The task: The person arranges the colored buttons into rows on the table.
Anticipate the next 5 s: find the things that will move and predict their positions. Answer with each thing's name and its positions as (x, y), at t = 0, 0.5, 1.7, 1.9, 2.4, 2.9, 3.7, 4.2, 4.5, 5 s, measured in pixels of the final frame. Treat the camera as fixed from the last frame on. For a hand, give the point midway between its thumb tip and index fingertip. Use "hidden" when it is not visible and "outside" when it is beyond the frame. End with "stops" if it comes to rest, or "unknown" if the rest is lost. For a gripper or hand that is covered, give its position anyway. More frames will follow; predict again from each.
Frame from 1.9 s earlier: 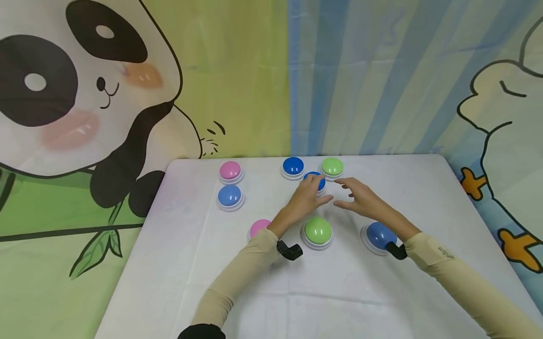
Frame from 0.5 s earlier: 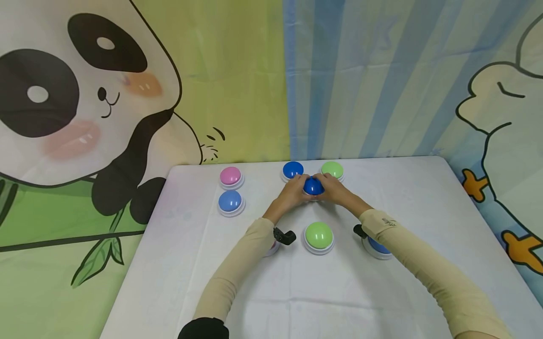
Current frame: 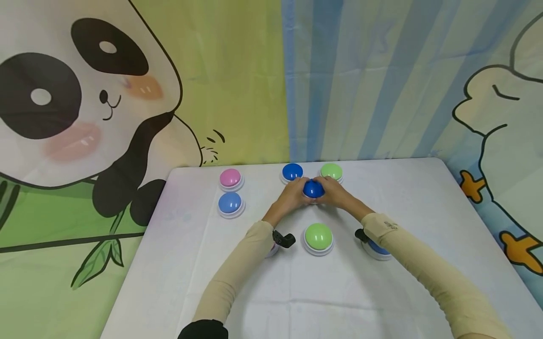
dark blue button: (314, 190) (318, 194) (335, 199) (342, 202) (363, 214) (373, 224) (422, 223) (435, 225) (439, 236) (442, 245)
left hand: (311, 190) (315, 193) (330, 200) (339, 203) (359, 216) (370, 227) (423, 225) (435, 228) (437, 240) (443, 248)
right hand: (312, 190) (316, 195) (337, 204) (345, 207) (367, 219) (379, 231) (428, 231) (438, 232) (442, 243) (443, 248)

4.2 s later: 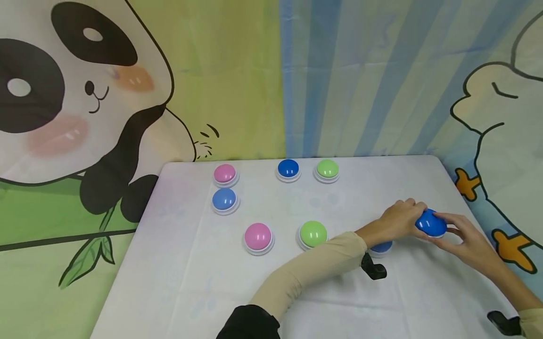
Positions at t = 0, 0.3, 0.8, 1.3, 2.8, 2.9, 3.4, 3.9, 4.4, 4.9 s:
dark blue button: (431, 224) (434, 235) (437, 244) (436, 244) (429, 242) stops
left hand: (430, 227) (432, 239) (437, 246) (435, 246) (395, 208) (388, 205) (353, 190) (335, 178) (324, 173) (323, 172)
right hand: (433, 230) (436, 241) (437, 247) (435, 246) (404, 218) (401, 215) (370, 197) (346, 180) (334, 170) (330, 171)

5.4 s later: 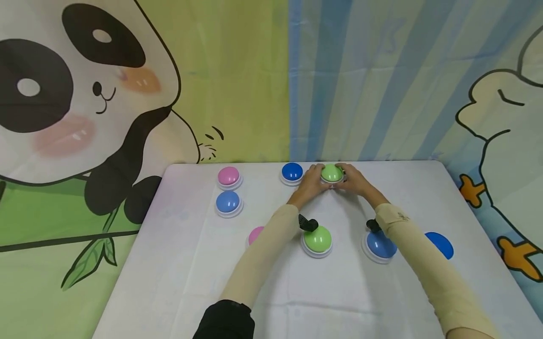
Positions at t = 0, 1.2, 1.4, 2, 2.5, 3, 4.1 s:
green button: (332, 174) (328, 175) (327, 179) (317, 204) (310, 230) (297, 251) (262, 272)
left hand: (327, 175) (322, 177) (321, 182) (310, 207) (303, 233) (290, 256) (257, 277)
right hand: (334, 174) (330, 177) (330, 183) (320, 208) (313, 235) (301, 257) (266, 278)

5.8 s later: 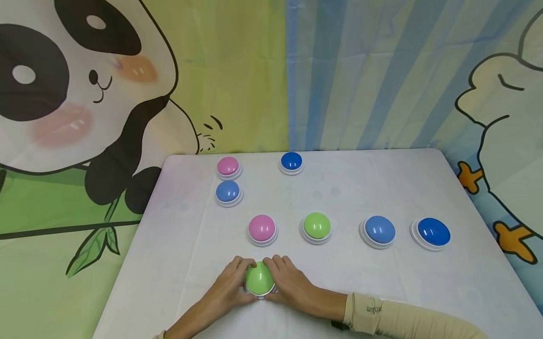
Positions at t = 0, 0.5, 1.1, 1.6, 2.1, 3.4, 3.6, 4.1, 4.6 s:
left hand: (255, 285) (250, 281) (232, 249) (225, 209) (210, 174) (220, 170) (220, 170) (223, 169) (231, 164)
right hand: (261, 282) (266, 280) (273, 253) (251, 201) (242, 171) (229, 170) (228, 169) (228, 168) (235, 164)

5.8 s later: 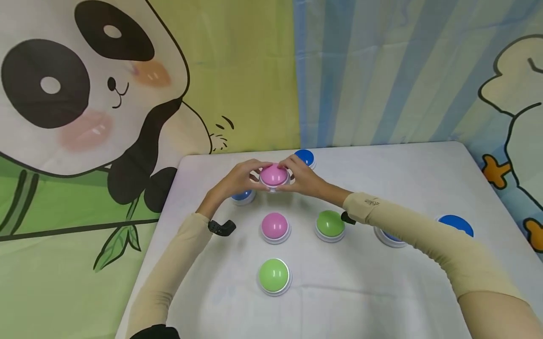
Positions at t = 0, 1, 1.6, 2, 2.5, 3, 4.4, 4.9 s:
pink button: (273, 176) (316, 193) (336, 197) (336, 204) (338, 221) (343, 239) (338, 263) (336, 271)
left hand: (269, 178) (311, 195) (331, 198) (331, 205) (334, 225) (338, 243) (335, 269) (333, 273)
right hand: (275, 180) (317, 198) (339, 202) (339, 210) (342, 227) (346, 246) (341, 273) (337, 278)

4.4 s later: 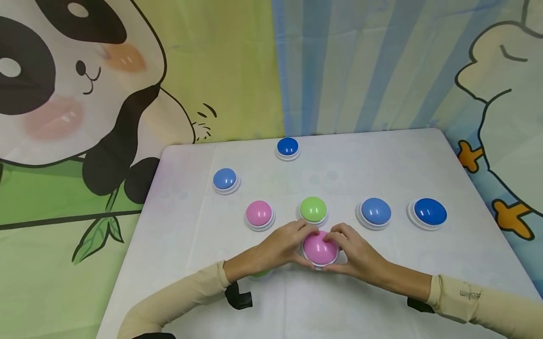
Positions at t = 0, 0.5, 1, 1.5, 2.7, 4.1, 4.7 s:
light blue button: (225, 180) (225, 180) (225, 180) (225, 180) (225, 180) (229, 176) (250, 166)
left hand: (316, 254) (315, 259) (316, 261) (315, 260) (268, 206) (226, 178) (246, 167)
right hand: (322, 258) (319, 263) (319, 265) (317, 262) (267, 205) (230, 178) (249, 166)

